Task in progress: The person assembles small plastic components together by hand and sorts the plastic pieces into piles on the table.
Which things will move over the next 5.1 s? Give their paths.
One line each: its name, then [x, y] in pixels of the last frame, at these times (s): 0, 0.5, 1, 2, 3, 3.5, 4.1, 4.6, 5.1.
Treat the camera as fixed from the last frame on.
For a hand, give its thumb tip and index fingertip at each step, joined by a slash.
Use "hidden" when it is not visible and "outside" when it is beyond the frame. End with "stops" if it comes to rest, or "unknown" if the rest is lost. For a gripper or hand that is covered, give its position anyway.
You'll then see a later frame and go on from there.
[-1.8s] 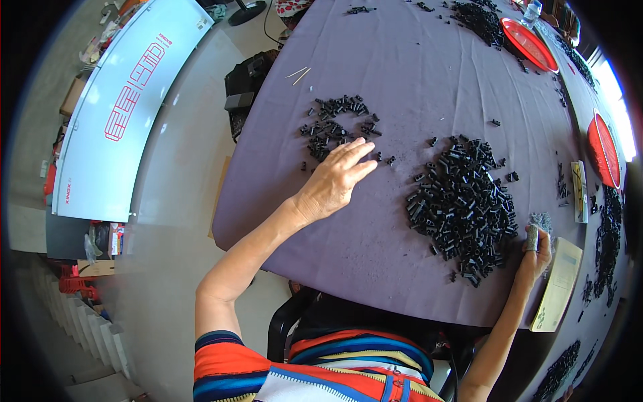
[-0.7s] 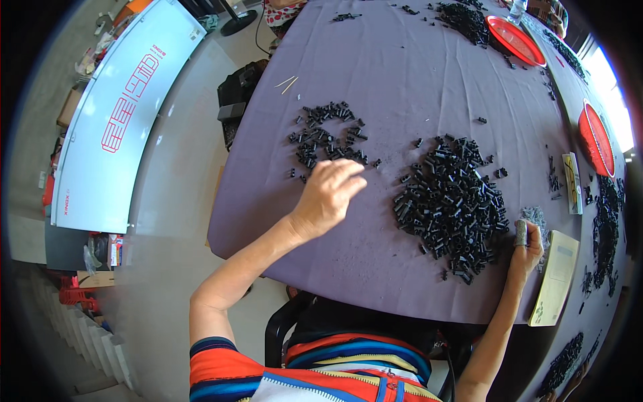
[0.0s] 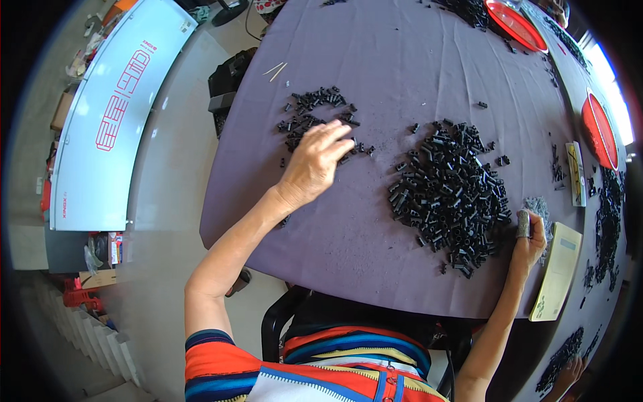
small pile of black plastic pieces: [320, 117] [324, 131] [325, 131] [321, 133] [333, 138] [334, 137] [333, 138] [323, 123] [322, 128]
left hand: [333, 150]/[350, 143] [293, 145]/[309, 133] [284, 148]/[303, 136] [286, 173]/[309, 164] [307, 139]/[327, 127] [311, 123]/[331, 109] [315, 124]/[332, 108] [323, 160]/[345, 143] [327, 174]/[345, 161]

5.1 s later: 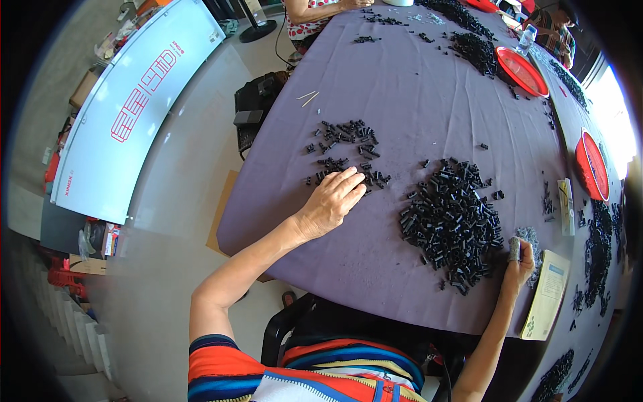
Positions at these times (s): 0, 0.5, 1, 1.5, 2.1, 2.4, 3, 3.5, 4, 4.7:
left hand: [346, 196]/[363, 186] [313, 224]/[314, 212] [293, 229]/[293, 227] [313, 193]/[314, 186] [341, 207]/[341, 197] [336, 194]/[337, 192] [347, 187]/[351, 182] [351, 172]/[356, 168] [335, 134]/[340, 127] [345, 124]/[345, 115]

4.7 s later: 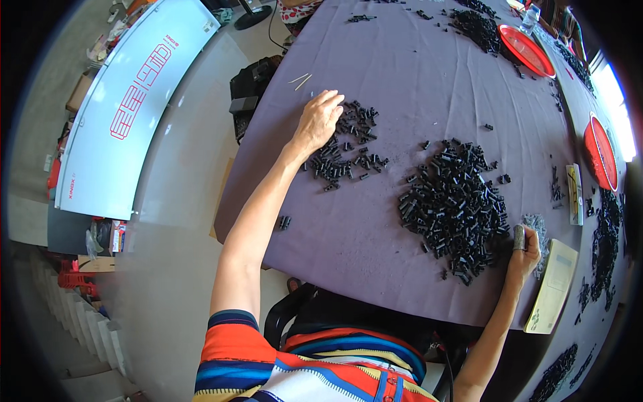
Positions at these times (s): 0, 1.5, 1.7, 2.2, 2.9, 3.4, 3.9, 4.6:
left hand: [340, 106]/[340, 97] [362, 96]/[361, 97] [380, 108]/[374, 108] [377, 132]/[375, 130] [462, 196]/[464, 197] [477, 212]/[482, 215] [483, 213]/[485, 215] [468, 212]/[469, 211]

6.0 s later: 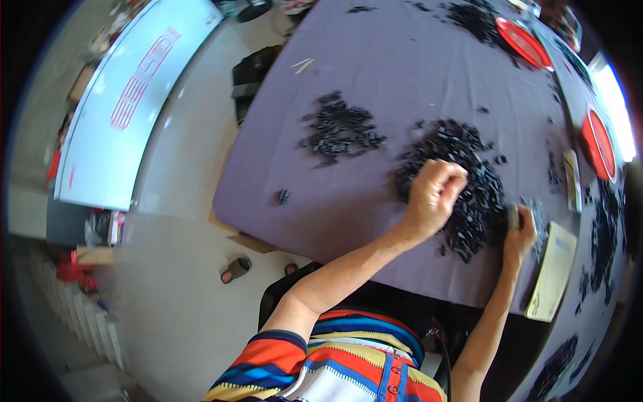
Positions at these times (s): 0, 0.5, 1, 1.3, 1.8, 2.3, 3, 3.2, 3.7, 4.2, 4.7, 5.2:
left hand: [459, 177]/[459, 175] [450, 179]/[451, 173] [470, 210]/[471, 206] [470, 220]/[470, 216] [462, 216]/[463, 211] [424, 189]/[424, 185] [398, 164]/[397, 157] [397, 166]/[398, 160] [409, 175]/[411, 165] [420, 178]/[422, 169] [421, 176]/[425, 169] [428, 184]/[435, 180]
right hand: [512, 208]/[514, 206] [505, 204]/[511, 204] [476, 238]/[483, 220] [474, 240]/[482, 223] [476, 234]/[482, 224] [511, 238]/[516, 218] [516, 199]/[516, 186] [502, 141]/[499, 125] [472, 142]/[465, 132] [479, 141]/[470, 125] [430, 149]/[416, 136] [440, 175]/[427, 158]

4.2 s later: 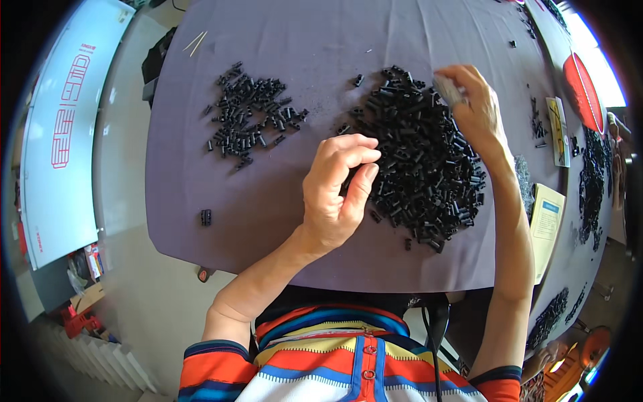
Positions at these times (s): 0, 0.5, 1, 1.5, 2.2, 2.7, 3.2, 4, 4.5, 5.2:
left hand: [373, 163]/[374, 154] [374, 161]/[378, 154] [384, 174]/[394, 174] [381, 244]/[393, 249] [339, 243]/[340, 242] [329, 239]/[331, 237] [344, 245]/[345, 240] [338, 189]/[335, 170] [327, 173]/[329, 165] [290, 107]/[297, 93]
right hand: [453, 95]/[438, 74] [384, 114]/[363, 98] [401, 153]/[380, 134] [428, 245]/[420, 227] [439, 230]/[439, 225] [430, 244]/[432, 234] [430, 258]/[434, 245] [451, 245]/[453, 235] [465, 238]/[465, 219] [482, 255]/[485, 237]

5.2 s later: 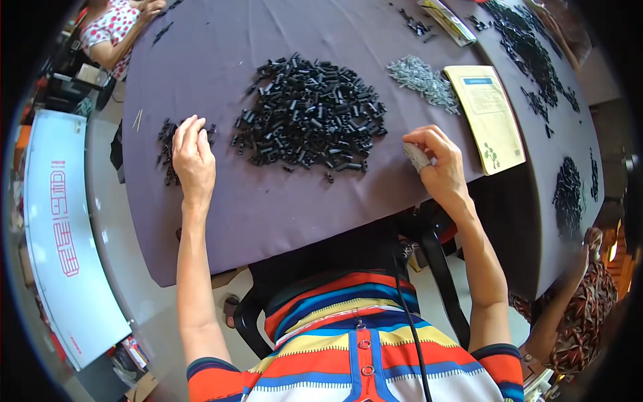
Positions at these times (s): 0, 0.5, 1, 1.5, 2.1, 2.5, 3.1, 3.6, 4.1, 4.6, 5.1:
small black plastic tube: hidden hidden hidden hidden hidden hidden hidden [361, 160] [350, 171] [354, 193] [346, 197]
left hand: [201, 132]/[202, 120] [233, 137]/[238, 127] [234, 136]/[239, 129] [240, 131]/[240, 123] [304, 180]/[306, 175] [328, 174]/[328, 167] [352, 165]/[353, 159] [360, 163]/[355, 161] [346, 177]/[342, 174] [355, 197]/[349, 192] [346, 203]/[344, 194]
right hand: [425, 159]/[410, 138] [422, 104]/[412, 91] [406, 86]/[396, 83] [413, 111]/[402, 98] [417, 156]/[405, 137] [410, 158]/[399, 140] [403, 160]/[396, 146] [402, 161]/[395, 148] [404, 162]/[397, 147] [380, 196]/[366, 182] [375, 202]/[359, 193]

